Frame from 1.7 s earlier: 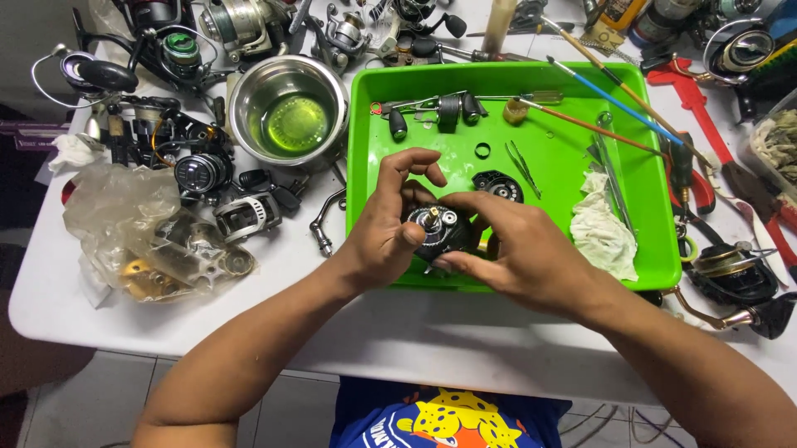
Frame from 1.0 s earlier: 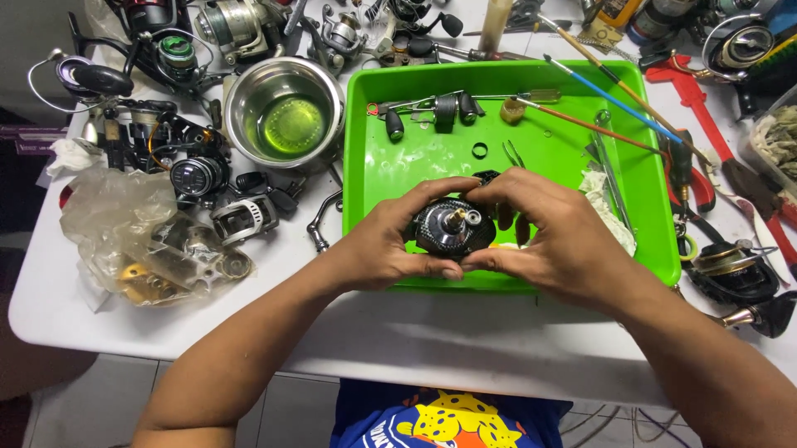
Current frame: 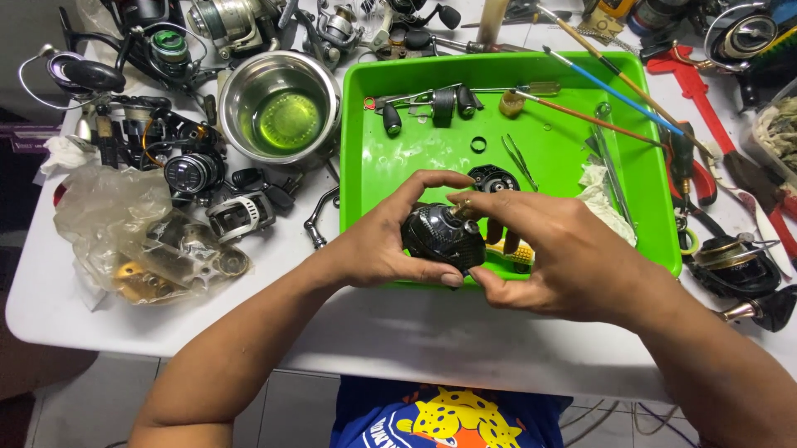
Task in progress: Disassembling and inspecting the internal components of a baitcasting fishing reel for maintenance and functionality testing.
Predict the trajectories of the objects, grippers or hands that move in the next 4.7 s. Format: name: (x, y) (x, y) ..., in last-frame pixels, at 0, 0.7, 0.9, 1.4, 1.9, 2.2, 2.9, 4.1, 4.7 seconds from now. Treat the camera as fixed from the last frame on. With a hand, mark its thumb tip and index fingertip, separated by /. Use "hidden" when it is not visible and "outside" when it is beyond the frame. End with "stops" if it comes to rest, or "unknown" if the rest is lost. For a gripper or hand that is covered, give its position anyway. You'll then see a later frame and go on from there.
baitcasting reel body with main gear: (442, 240) (443, 246) (443, 247) (439, 239) (415, 223) (419, 223) (422, 235) (436, 234) (435, 231)
carbon-patterned reel side cover: (446, 230) (445, 236) (445, 237) (443, 229) (413, 207) (419, 205) (424, 212) (437, 217) (436, 220)
left hand: (456, 279)/(466, 183) (460, 279)/(470, 201) (461, 278)/(470, 201) (457, 273)/(453, 210) (423, 252)/(438, 184) (431, 244)/(433, 185) (434, 244)/(445, 205) (452, 262)/(451, 212) (449, 264)/(452, 195)
right hand: (478, 275)/(459, 204) (483, 281)/(442, 221) (478, 278)/(440, 221) (474, 273)/(446, 205) (482, 250)/(505, 231) (481, 222)/(479, 194) (474, 244)/(457, 220) (482, 246)/(454, 217) (472, 248)/(469, 204)

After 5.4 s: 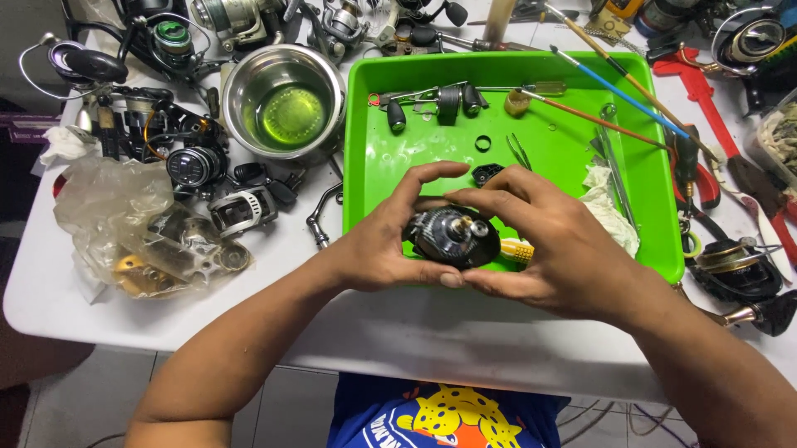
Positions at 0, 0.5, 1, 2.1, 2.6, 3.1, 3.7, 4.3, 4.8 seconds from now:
baitcasting reel body with main gear: (448, 239) (453, 241) (455, 241) (411, 195) (420, 218) (423, 239) (422, 222) (417, 239) (431, 253)
carbon-patterned reel side cover: (453, 234) (463, 237) (466, 236) (515, 158) (438, 157) (422, 164) stops
left hand: (458, 282)/(465, 171) (456, 283)/(477, 194) (453, 282)/(475, 211) (399, 218)/(420, 159) (420, 262)/(431, 175) (418, 284)/(445, 201) (395, 254)/(438, 185) (386, 289)/(455, 196) (420, 291)/(459, 233)
right hand: (464, 278)/(453, 197) (465, 278)/(456, 198) (471, 277)/(463, 202) (505, 197)/(510, 133) (441, 185)/(440, 134) (435, 189)/(436, 141) (461, 261)/(469, 245) (444, 289)/(449, 276) (454, 267)/(456, 252)

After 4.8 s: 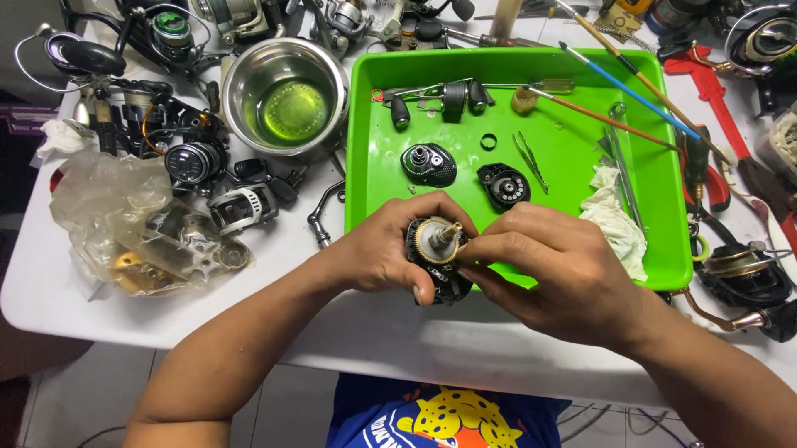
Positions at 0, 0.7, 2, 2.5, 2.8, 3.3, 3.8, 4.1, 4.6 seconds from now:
baitcasting reel body with main gear: (437, 255) (441, 253) (409, 216) (412, 218) (412, 218) (422, 231) (432, 243) (434, 242) (433, 236)
left hand: (427, 296)/(466, 235) (434, 285)/(465, 234) (404, 261)/(436, 192) (405, 260)/(437, 192) (408, 259)/(437, 192) (429, 284)/(446, 207) (454, 295)/(457, 223) (455, 293)/(455, 224) (459, 281)/(455, 215)
right hand: (462, 270)/(464, 255) (467, 263)/(466, 248) (489, 205)/(485, 191) (482, 209)/(487, 197) (479, 211)/(486, 198) (479, 205)/(489, 196) (476, 203)/(485, 196) (476, 203)/(485, 198) (469, 203)/(485, 200)

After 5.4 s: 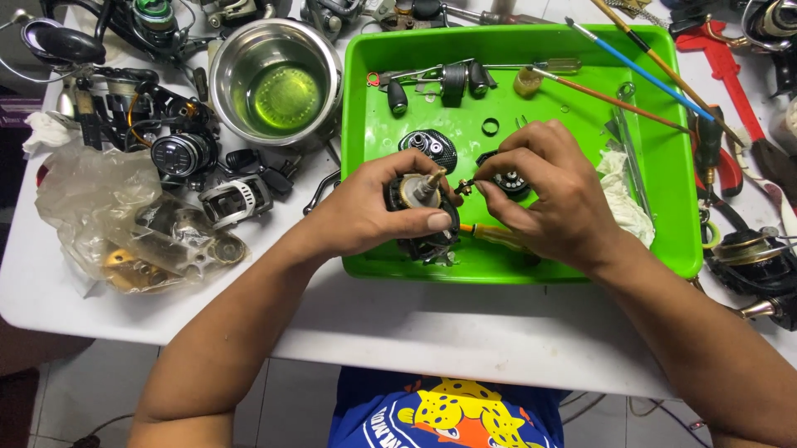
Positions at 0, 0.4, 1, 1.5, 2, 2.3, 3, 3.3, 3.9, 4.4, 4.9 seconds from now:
baitcasting reel body with main gear: (422, 212) (418, 217) (422, 224) (427, 224) (426, 228) (427, 230) (422, 224) (422, 225) (413, 221) stops
small black pinion yoke: (466, 188) (469, 190) (471, 193) (472, 196) (477, 197) (478, 199) (475, 195) stops
left hand: (447, 228)/(445, 191) (438, 228)/(460, 192) (438, 239)/(459, 199) (446, 241)/(461, 203) (450, 247)/(469, 201) (451, 249)/(471, 201) (443, 244)/(466, 193) (442, 244)/(465, 193) (420, 234)/(459, 190) (418, 237)/(461, 191) (424, 228)/(461, 191)
right hand: (484, 178)/(482, 173) (484, 178)/(486, 174) (480, 208)/(472, 177) (478, 196)/(467, 178) (479, 198)/(468, 181) (478, 199)/(467, 183) (484, 202)/(484, 187) (482, 205)/(485, 186) (474, 211)/(487, 185) (489, 187)/(480, 176) (485, 193)/(487, 184)

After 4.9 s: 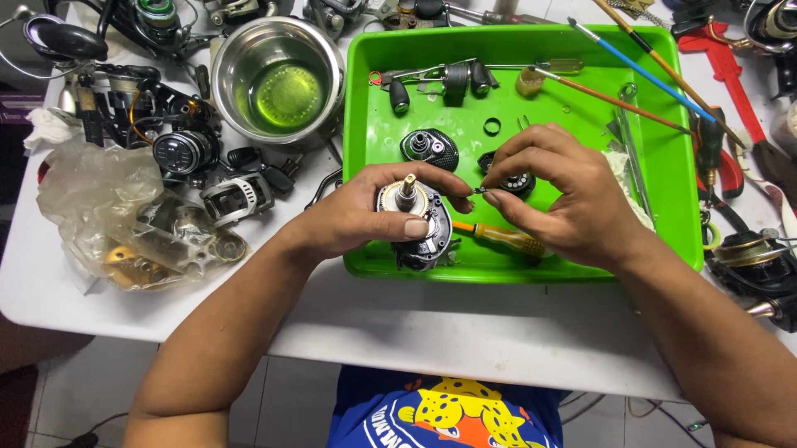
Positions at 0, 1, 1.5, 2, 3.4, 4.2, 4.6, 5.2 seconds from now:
baitcasting reel body with main gear: (415, 220) (412, 224) (429, 258) (425, 265) (422, 219) stops
small black pinion yoke: (479, 190) (488, 180) hidden hidden (479, 223) (467, 241) (460, 242) (460, 231)
left hand: (426, 228)/(463, 191) (408, 227)/(461, 169) (420, 261)/(457, 233) (422, 264)/(465, 246) (455, 256)/(448, 181) (452, 243)/(453, 225) (448, 248)/(452, 228) (457, 240)/(462, 218)
right hand: (487, 193)/(489, 184) (505, 184)/(507, 171) (477, 266)/(460, 266) (462, 286)/(463, 289) (496, 234)/(501, 228) (479, 254)/(483, 246) (474, 261)/(482, 231) (467, 240)/(478, 223)

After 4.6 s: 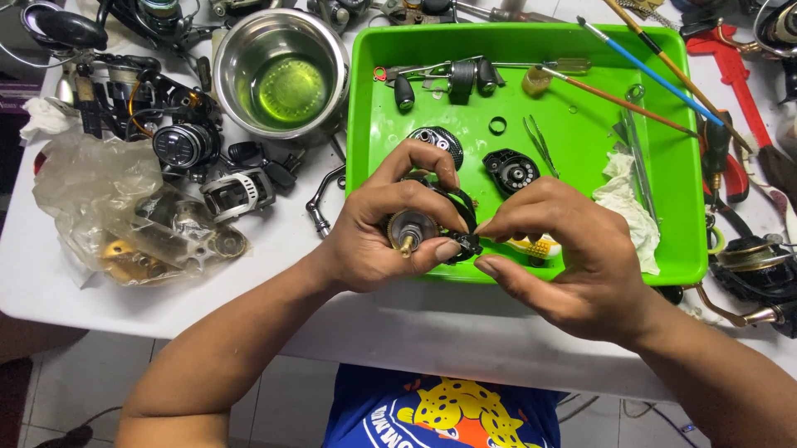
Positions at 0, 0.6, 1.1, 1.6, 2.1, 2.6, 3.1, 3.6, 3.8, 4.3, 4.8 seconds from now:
baitcasting reel body with main gear: (426, 220) (430, 220) (433, 220) (458, 214) (458, 220) (458, 222) (458, 221) (436, 217) (422, 192) (425, 230) (419, 238)
small black pinion yoke: (466, 241) (466, 231) (465, 227) (495, 215) (493, 218) (492, 221) (490, 221) hidden hidden hidden hidden
crumpled white cloth: (626, 217) (626, 217) (626, 217) (626, 217) (626, 217) (626, 217) (626, 217) (626, 217) (626, 217) (619, 231) (601, 231)
left hand: (454, 248)/(458, 228) (463, 240)/(468, 217) (459, 235)/(467, 212) (473, 248)/(464, 166) (478, 254)/(481, 202) (473, 255)/(481, 204) (474, 261)/(483, 203) (434, 233)/(447, 165) (425, 213)/(436, 156) (414, 260)/(458, 204) (375, 241)/(464, 219)
right hand: (479, 262)/(489, 232) (473, 240)/(485, 223) (478, 237)/(486, 227) (501, 215)/(517, 216) (494, 223)/(511, 219) (486, 233)/(501, 227) (493, 232)/(507, 225) (522, 192)/(537, 193) (554, 190)/(569, 160) (621, 232)/(642, 221) (614, 227)/(615, 225)

